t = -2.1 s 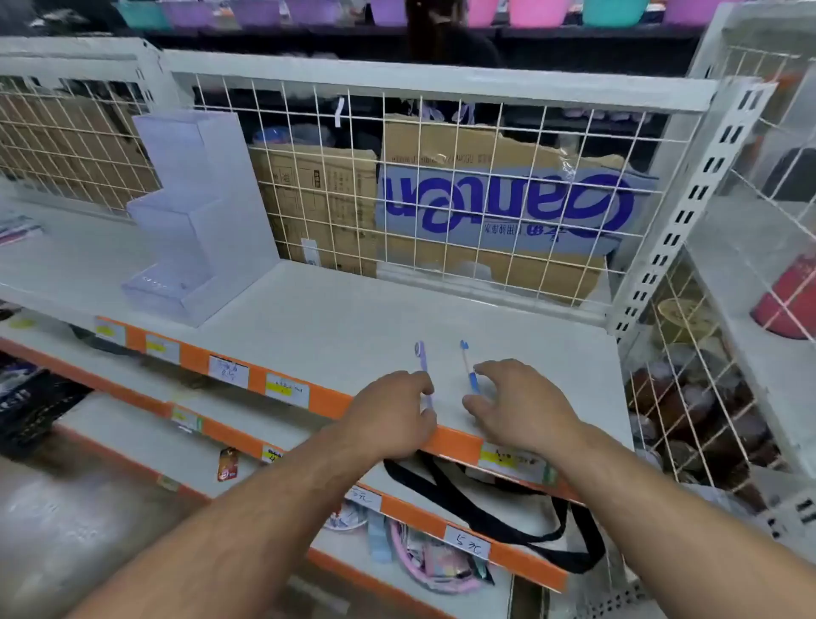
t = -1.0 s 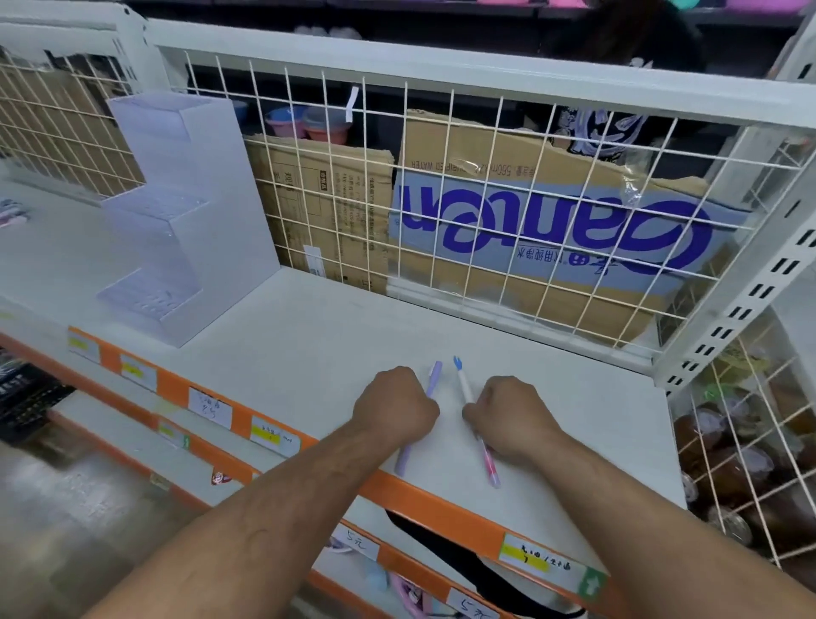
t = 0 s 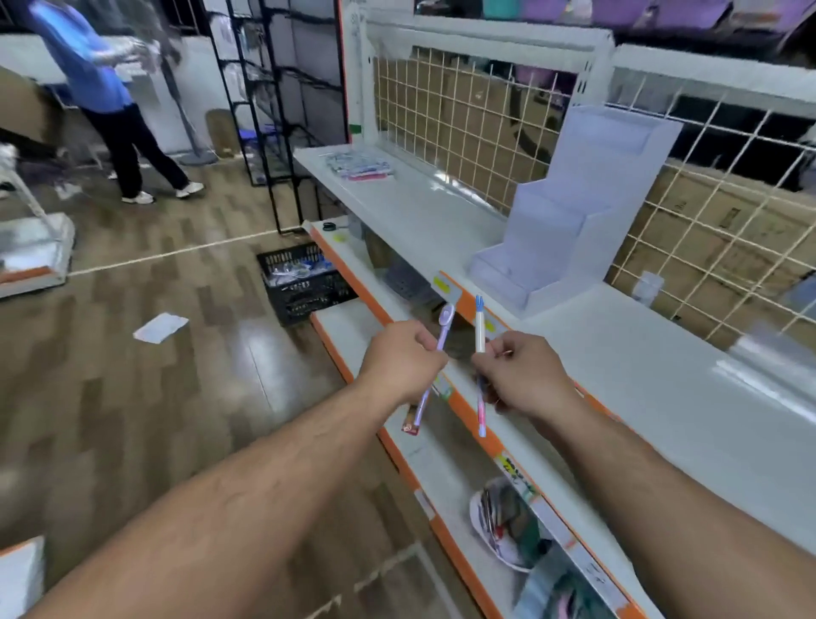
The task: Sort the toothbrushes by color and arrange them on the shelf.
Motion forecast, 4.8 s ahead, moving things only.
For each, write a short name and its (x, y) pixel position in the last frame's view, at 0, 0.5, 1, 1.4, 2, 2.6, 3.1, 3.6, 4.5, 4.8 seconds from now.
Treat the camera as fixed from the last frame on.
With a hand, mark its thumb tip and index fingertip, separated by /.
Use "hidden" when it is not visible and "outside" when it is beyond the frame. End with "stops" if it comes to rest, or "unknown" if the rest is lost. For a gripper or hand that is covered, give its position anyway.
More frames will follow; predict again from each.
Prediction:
purple toothbrush: (432, 366) (324, 298) (309, 225) (305, 195) (336, 169) (383, 172) (389, 192) (394, 199) (408, 189) (410, 191)
white, blue and pink toothbrush: (481, 366) (360, 291) (336, 215) (330, 188) (357, 166) (394, 168) (396, 189) (405, 198) (435, 223) (432, 223)
left hand: (440, 355)/(433, 353) (321, 290)/(322, 289) (310, 216)/(308, 215) (305, 188)/(305, 186) (335, 160)/(335, 158) (382, 165)/(382, 164) (386, 185)/(381, 181) (395, 186)/(393, 187) (414, 193)/(417, 191) (411, 198)/(414, 196)
right hand: (481, 362)/(484, 369) (361, 290)/(363, 292) (336, 211)/(338, 215) (329, 187)/(331, 188) (357, 167)/(358, 166) (393, 170)/(395, 169) (396, 190)/(398, 189) (404, 199)/(406, 198) (437, 223)/(439, 225) (437, 221)/(438, 224)

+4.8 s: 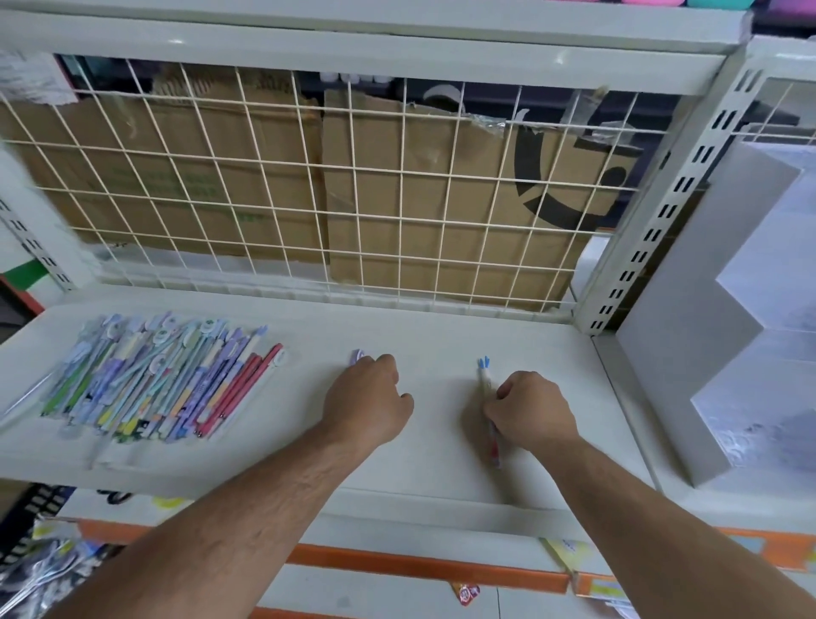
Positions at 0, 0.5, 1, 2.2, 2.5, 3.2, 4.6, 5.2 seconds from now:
purple toothbrush: (356, 364) (345, 399) stops
red toothbrush: hidden hidden hidden hidden (310, 387) (518, 419) (628, 419) (628, 419)
red toothbrush: hidden hidden hidden (272, 353) (304, 373) (459, 383) (509, 363) (538, 375)
thin white toothbrush: hidden hidden hidden hidden hidden (464, 413) (515, 396) (511, 401)
cream toothbrush with blue tip: hidden hidden hidden hidden (284, 363) (470, 387) (525, 375) (520, 380)
left hand: (403, 387)/(394, 376) (321, 373)/(306, 364) (247, 383)/(234, 362) (256, 371)/(262, 372) (307, 375)/(321, 375) (479, 408)/(488, 403) (520, 376)/(537, 384) (524, 357)/(545, 360)
right hand: (499, 404)/(500, 405) (392, 371)/(407, 349) (340, 365)/(347, 358) (331, 396)/(342, 391) (347, 394)/(356, 388) (522, 417)/(521, 425) (514, 389)/(520, 389) (538, 386)/(540, 391)

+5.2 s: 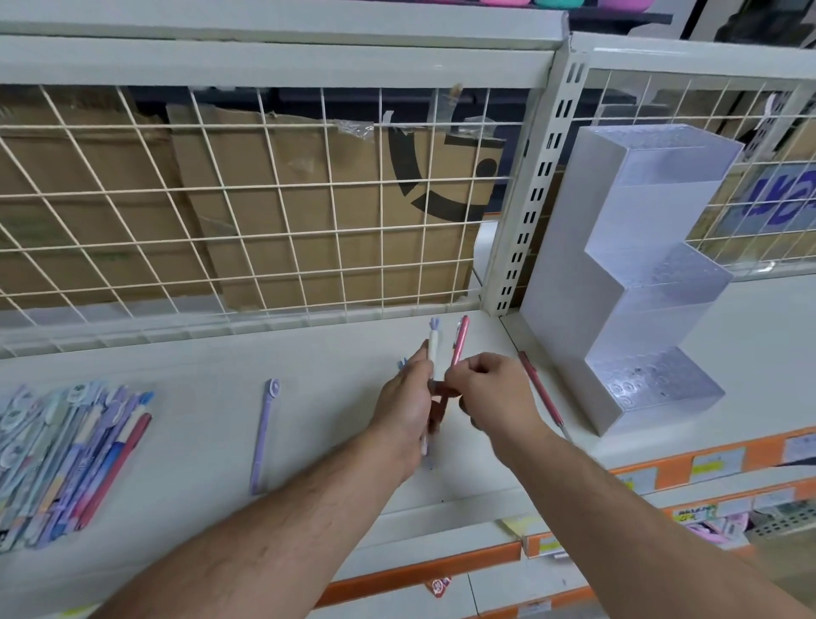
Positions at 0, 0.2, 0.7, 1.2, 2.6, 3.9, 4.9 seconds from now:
red toothbrush: (451, 369) (503, 372) (527, 373) (528, 385) stops
thin white toothbrush: (427, 402) (430, 399) (442, 394) (424, 401) (291, 430) (248, 434) (248, 434)
cream toothbrush with blue tip: (430, 380) (426, 385) (447, 384) (427, 385) hidden (395, 419) (395, 419)
left hand: (434, 354)/(455, 352) (429, 372)/(445, 336) (448, 383)/(456, 376) (431, 386)/(428, 380) (284, 416)/(287, 400) (107, 465)/(93, 450) (124, 460)/(120, 463)
right hand: (452, 379)/(454, 385) (510, 387)/(506, 388) (540, 375)/(534, 375) (433, 391)/(447, 396) (346, 398)/(358, 387) (219, 419)/(221, 414) (227, 428)/(226, 426)

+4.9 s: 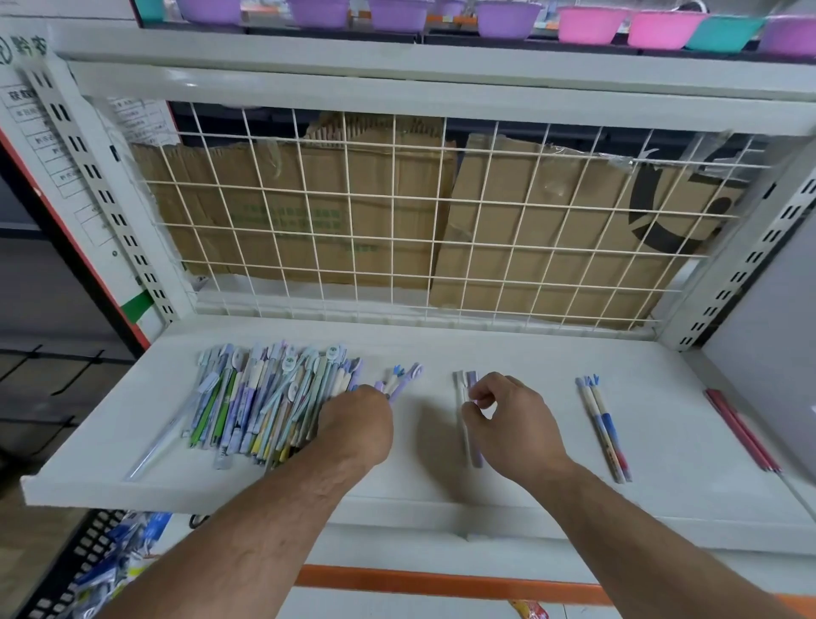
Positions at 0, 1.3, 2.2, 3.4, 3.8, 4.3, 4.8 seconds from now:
red toothbrush: hidden (702, 420) (740, 422) stops
white, blue and pink toothbrush: hidden (622, 412) (664, 410) (620, 426) stops
blue toothbrush: hidden (620, 430) (666, 438) (573, 429) (578, 430) (660, 421) (719, 407)
purple toothbrush: hidden (609, 433) (653, 441) (565, 439) (568, 438) (595, 436) (644, 438)
purple toothbrush: hidden (609, 389) (652, 396) (557, 393) (548, 392) (580, 394) (629, 396)
left hand: (378, 413)/(375, 415) (630, 408)/(632, 416) (677, 407)/(678, 420) (575, 407)/(581, 412) (571, 400)/(579, 404) (596, 397)/(611, 408) (648, 402)/(659, 413)
right hand: (475, 403)/(473, 401) (722, 435)/(706, 431) (707, 416)/(701, 424) (631, 421)/(627, 423) (587, 432)/(582, 421) (668, 426)/(663, 413) (745, 435)/(723, 426)

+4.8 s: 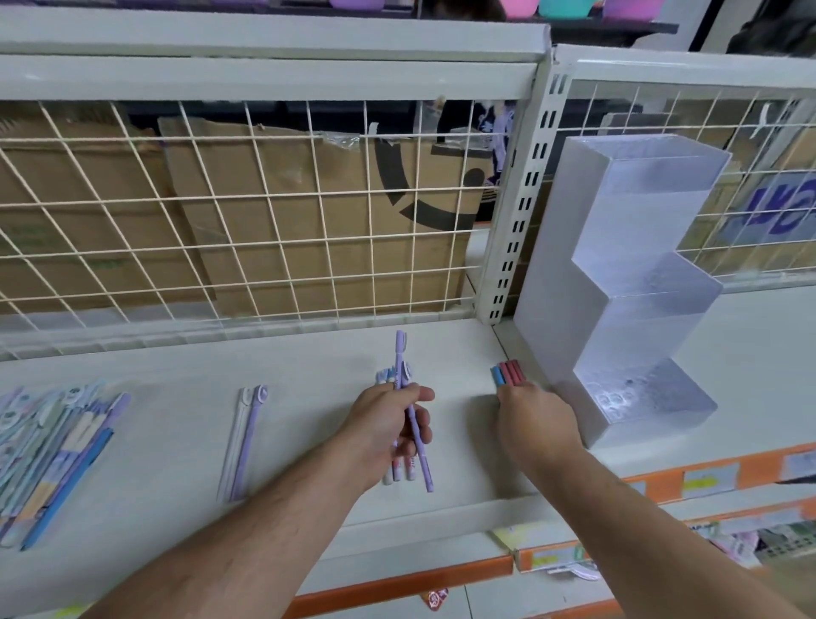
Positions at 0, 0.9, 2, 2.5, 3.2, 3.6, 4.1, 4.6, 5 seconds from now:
blue toothbrush: (500, 382) (503, 403) stops
purple toothbrush: (418, 430) (366, 433) (252, 438) (246, 440) (237, 444) stops
purple toothbrush: (398, 389) (350, 392) (197, 431) (254, 430) (257, 440) (251, 441) stops
left hand: (414, 394)/(428, 401) (371, 400)/(384, 405) (204, 422)/(192, 446) (250, 430)/(255, 416) (227, 447)/(242, 424) (208, 456)/(230, 438) (196, 443)/(208, 431) (78, 461)/(72, 439) (76, 456)/(86, 427)
right hand: (517, 406)/(506, 399) (367, 427)/(370, 420) (266, 425)/(264, 440) (256, 413)/(265, 422) (264, 420)/(266, 427) (260, 422)/(259, 431) (250, 416)/(256, 422) (211, 406)/(204, 410) (212, 397)/(209, 410)

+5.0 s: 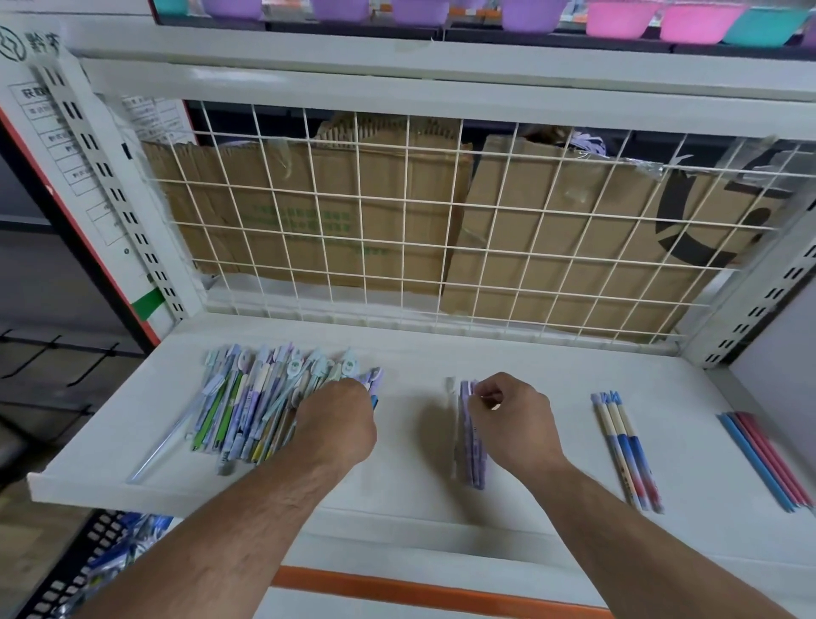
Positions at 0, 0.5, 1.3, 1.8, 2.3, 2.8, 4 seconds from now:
blue toothbrush: hidden hidden (428, 415) (524, 445) (701, 448) (745, 429) (756, 459)
purple toothbrush: hidden (381, 395) (419, 392) (516, 413) (654, 427) (678, 429) (547, 436)
pair of cream and orange toothbrushes: hidden hidden (411, 420) (506, 449) (647, 461) (673, 459) (512, 439)
left hand: (354, 412)/(354, 388) (355, 422)/(360, 415) (424, 398)/(423, 404) (521, 426)/(522, 430) (663, 437)/(660, 442) (685, 432)/(678, 442) (529, 413)/(522, 422)
right hand: (480, 387)/(474, 399) (476, 396)/(470, 409) (434, 416)/(438, 414) (524, 448)/(525, 436) (709, 460)/(696, 444) (775, 467)/(745, 451) (549, 425)/(548, 439)

